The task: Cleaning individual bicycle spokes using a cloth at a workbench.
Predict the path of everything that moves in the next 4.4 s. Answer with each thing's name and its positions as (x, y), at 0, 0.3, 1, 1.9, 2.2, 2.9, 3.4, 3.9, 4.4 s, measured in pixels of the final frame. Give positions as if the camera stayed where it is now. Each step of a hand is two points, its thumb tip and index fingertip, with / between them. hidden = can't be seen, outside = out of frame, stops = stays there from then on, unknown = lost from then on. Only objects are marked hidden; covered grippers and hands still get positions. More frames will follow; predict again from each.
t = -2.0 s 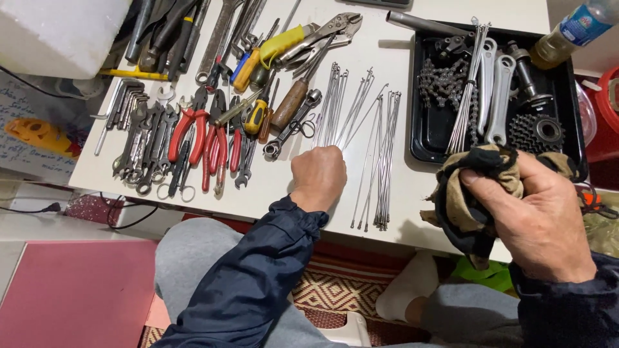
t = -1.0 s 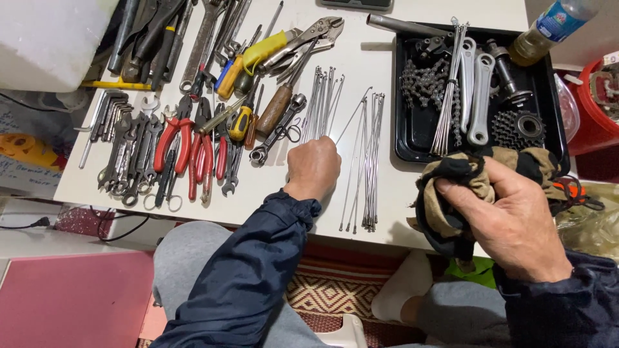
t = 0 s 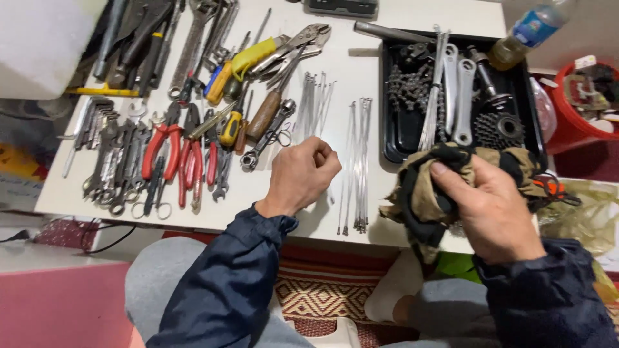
tan and black cloth: (428, 196) (424, 198) (421, 199) (438, 184) (488, 161) (482, 162) (410, 201) (493, 161) (457, 173)
silver bicycle spoke: (322, 140) (321, 152) (317, 151) (466, 143) (472, 156) (472, 154) (455, 137) (469, 156) (460, 145)
left hand: (331, 158)/(327, 163) (316, 167)/(301, 169) (309, 178)/(300, 184) (394, 188)/(408, 186) (389, 206)/(396, 207) (395, 200)/(398, 199) (396, 187)/(397, 187) (393, 202)/(400, 201) (395, 198)/(400, 196)
right hand: (441, 171)/(430, 173) (436, 171)/(426, 176) (433, 173)/(422, 175) (448, 150)/(445, 152) (527, 107)/(521, 115) (514, 120)/(506, 121) (409, 175)/(409, 171) (539, 110)/(528, 117) (490, 127)/(479, 133)

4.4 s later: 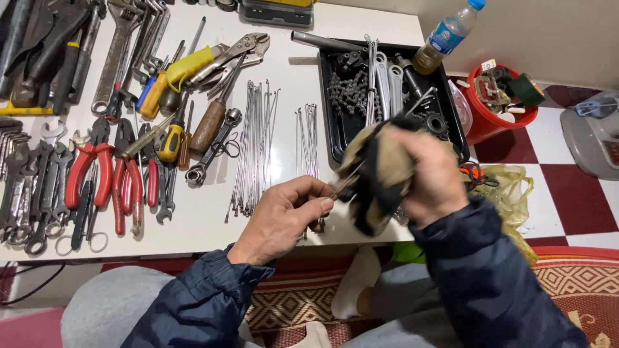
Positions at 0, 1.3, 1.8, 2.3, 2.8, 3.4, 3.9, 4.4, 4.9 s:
tan and black cloth: (379, 172) (328, 206) (316, 200) (322, 197) (329, 203) (344, 212) (341, 229) (379, 198) (382, 201)
silver bicycle spoke: (377, 147) (264, 149) (284, 159) (255, 144) (240, 138) (237, 133) (257, 123) (290, 164) (291, 175)
left hand: (328, 202)/(333, 199) (272, 156)/(280, 152) (296, 166)/(295, 164) (277, 161)/(271, 144) (256, 150)/(248, 136) (241, 136)/(232, 119) (296, 165)/(295, 139) (293, 194)/(288, 174) (298, 194)/(285, 188)
right hand: (399, 129)/(392, 136) (333, 205)/(336, 206) (320, 194)/(324, 197) (329, 190)/(331, 187) (335, 202)/(335, 195) (337, 204)/(330, 199) (341, 201)/(336, 209) (380, 174)/(376, 176) (381, 184)/(375, 181)

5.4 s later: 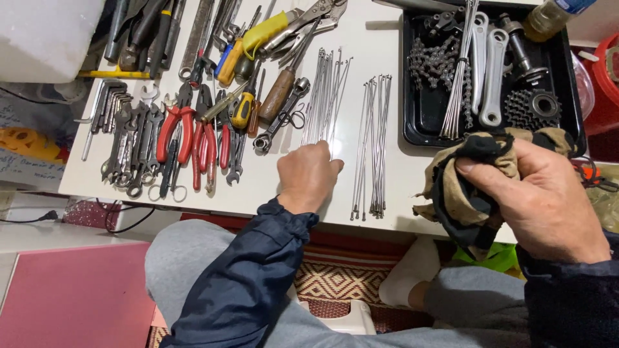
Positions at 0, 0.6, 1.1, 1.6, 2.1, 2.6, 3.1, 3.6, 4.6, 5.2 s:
tan and black cloth: (467, 189) (469, 179) (483, 147) (453, 163) (506, 135) (542, 123) (455, 166) (566, 119) (543, 131) (431, 177)
silver bicycle spoke: hidden (334, 120) (404, 113) (498, 102) (511, 125) (517, 135) (513, 108) (519, 141) (500, 148) (425, 126)
left hand: (336, 161)/(323, 160) (335, 157)/(330, 167) (371, 163)/(379, 154) (416, 187)/(424, 181) (412, 192)/(423, 186) (414, 196)/(423, 190) (413, 191)/(426, 183) (412, 199)/(424, 197) (412, 201)/(420, 193) (414, 149)/(404, 133)
right hand: (470, 169)/(461, 165) (493, 145)/(479, 145) (555, 106)/(505, 113) (470, 128)/(466, 120) (567, 94)/(552, 82) (614, 78)/(594, 71) (494, 133)/(485, 120) outside (604, 92)/(589, 82) (422, 174)/(415, 147)

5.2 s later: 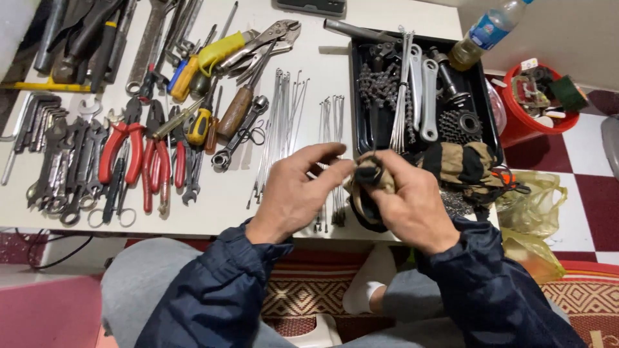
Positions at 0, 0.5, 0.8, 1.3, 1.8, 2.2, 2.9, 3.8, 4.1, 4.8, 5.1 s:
tan and black cloth: (369, 189) (350, 204) (355, 194) (381, 192) (366, 215) (393, 197) (392, 195) (431, 182) (420, 185) (422, 187) (428, 159)
silver bicycle spoke: (361, 144) (306, 129) (317, 138) (256, 118) (265, 119) (266, 120) (274, 116) (314, 164) (314, 164) hidden hidden
silver bicycle spoke: hidden hidden hidden hidden hidden hidden hidden hidden hidden (279, 134) (300, 136)
left hand: (351, 164)/(343, 150) (332, 151)/(333, 142) (343, 161)/(348, 150) (268, 124)/(267, 112) (281, 132)/(285, 117) (264, 120)/(265, 104) (289, 128)/(283, 105) (299, 153)/(291, 157) (280, 161)/(280, 164) (273, 151)/(269, 156) (294, 155)/(295, 144)
right hand: (363, 186)/(354, 162) (364, 198)/(345, 187) (364, 190)/(350, 163) (392, 184)/(386, 167) (381, 184)/(374, 177) (412, 171)/(411, 166) (396, 180)/(397, 164) (442, 163)/(444, 150) (429, 166)/(429, 154) (439, 160)/(437, 150) (473, 121)/(460, 122)

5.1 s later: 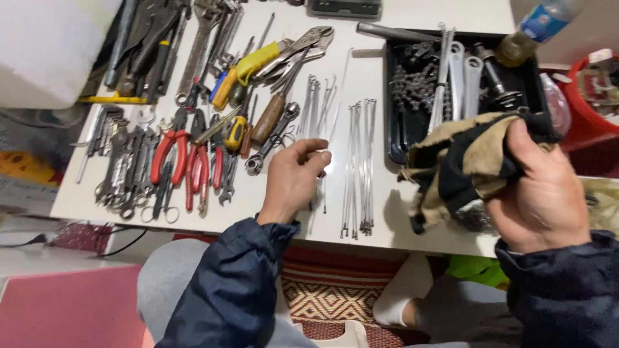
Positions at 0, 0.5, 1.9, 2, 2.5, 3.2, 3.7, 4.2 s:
tan and black cloth: (464, 166) (404, 189) (433, 183) (412, 198) (494, 150) (497, 143) (408, 199) (397, 212)
silver bicycle spoke: (331, 140) (427, 155) (456, 151) (443, 156) (473, 160) (466, 169) (423, 170) (382, 170)
left hand: (324, 159)/(327, 148) (405, 186)/(411, 176) (401, 201)/(407, 201) (403, 197)/(406, 200) (399, 211)/(405, 209) (396, 214)/(398, 214) (378, 177)/(377, 175) (374, 162)/(374, 160)
right hand: (518, 126)/(503, 127) (425, 171)/(415, 159) (459, 153)/(454, 141) (428, 171)/(425, 158) (520, 118)/(516, 104) (549, 108)/(537, 99) (412, 176)/(413, 172) (404, 210)/(391, 201)

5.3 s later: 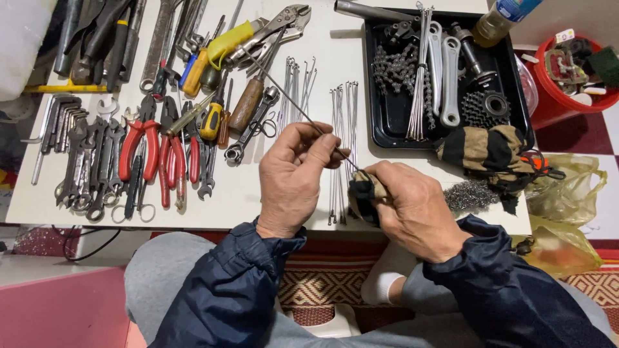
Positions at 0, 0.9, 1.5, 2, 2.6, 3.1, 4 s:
tan and black cloth: (364, 195) (403, 189) (381, 189) (419, 169) (428, 159) (388, 180) (403, 177)
silver bicycle spoke: (319, 130) (332, 153) (329, 158) hidden hidden hidden hidden
silver bicycle spoke: hidden hidden hidden hidden (311, 145) (406, 130) (421, 134)
left hand: (330, 136)/(331, 131) (332, 146)/(329, 139) (318, 146)/(308, 142) (298, 160)/(290, 167) (307, 161)/(316, 159) (369, 180)/(373, 188) (367, 182)/(377, 183)
right hand: (377, 187)/(362, 179) (400, 193)/(405, 165) (397, 208)/(377, 176) (412, 183)/(413, 137) (444, 147)/(435, 125) (384, 160)/(388, 146) (406, 145)/(409, 130)

